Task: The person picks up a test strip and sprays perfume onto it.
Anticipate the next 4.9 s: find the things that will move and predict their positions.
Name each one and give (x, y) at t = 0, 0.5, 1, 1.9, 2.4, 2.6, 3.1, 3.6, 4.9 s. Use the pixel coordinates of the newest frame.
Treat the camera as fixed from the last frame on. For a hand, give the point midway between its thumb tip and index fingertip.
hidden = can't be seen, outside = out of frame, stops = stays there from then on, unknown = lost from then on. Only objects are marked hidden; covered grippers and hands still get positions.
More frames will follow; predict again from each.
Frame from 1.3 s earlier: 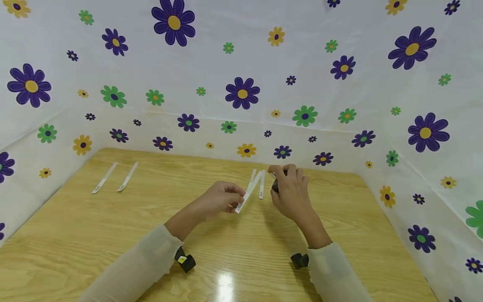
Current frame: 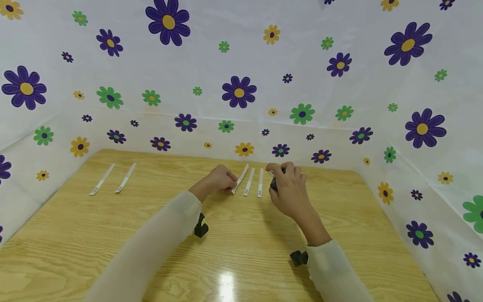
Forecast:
white paper test strip: (126, 178) (126, 178) (126, 178) (126, 178) (126, 178) (126, 178) (126, 178) (126, 177) (138, 173)
left hand: (239, 183) (240, 183) (236, 183) (193, 175) (160, 175) (152, 175) (133, 177) (127, 181) (141, 177)

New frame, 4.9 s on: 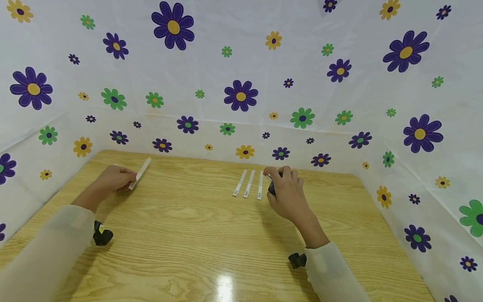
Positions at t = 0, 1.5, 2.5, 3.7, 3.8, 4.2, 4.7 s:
white paper test strip: (140, 174) (181, 172) (207, 176) (243, 186) (246, 187) (248, 189) (249, 190)
left hand: (142, 178) (180, 176) (206, 181) (241, 191) (243, 191) (246, 193) (247, 195)

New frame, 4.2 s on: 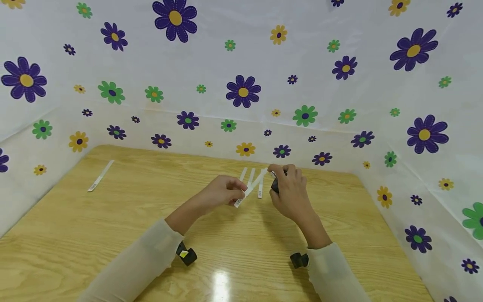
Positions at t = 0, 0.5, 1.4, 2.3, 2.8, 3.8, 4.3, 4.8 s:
white paper test strip: (251, 188) (252, 189) (253, 192) (253, 192) (252, 193) (232, 179) stops
left hand: (247, 192) (248, 194) (250, 195) (249, 195) (249, 196) (231, 182) stops

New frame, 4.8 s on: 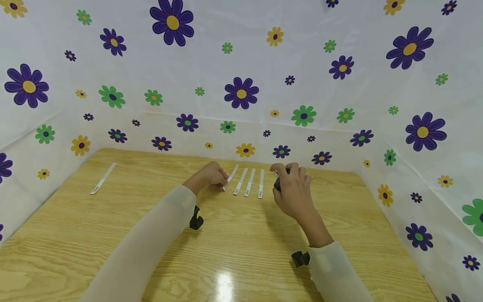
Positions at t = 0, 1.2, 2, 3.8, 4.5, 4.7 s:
left hand: (230, 181) (206, 175) (150, 173) (104, 185) (109, 182) (112, 179)

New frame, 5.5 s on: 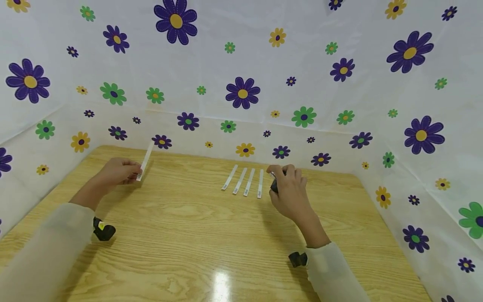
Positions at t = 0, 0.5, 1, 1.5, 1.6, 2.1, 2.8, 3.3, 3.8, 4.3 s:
white paper test strip: (145, 161) (174, 163) (203, 167) (230, 174) (234, 177) (246, 188) (248, 196) stops
left hand: (148, 169) (176, 170) (201, 174) (226, 182) (230, 185) (241, 197) (243, 203) stops

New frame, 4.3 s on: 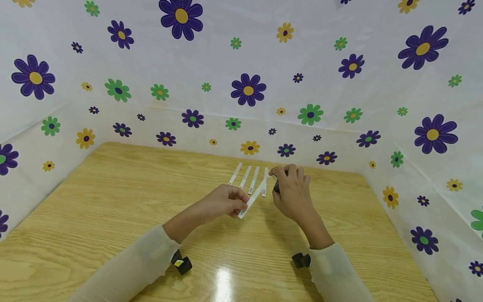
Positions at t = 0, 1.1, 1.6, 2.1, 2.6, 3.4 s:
white paper test strip: (254, 196) (252, 195) (241, 179) (220, 173) (205, 168) (203, 173)
dark perfume spray bottle: (278, 185) (280, 184) (280, 183) (287, 179) (294, 176) (292, 178)
left hand: (249, 203) (247, 201) (237, 188) (218, 179) (204, 174) (202, 179)
right hand: (274, 180) (273, 179) (272, 181) (277, 178) (284, 171) (284, 172)

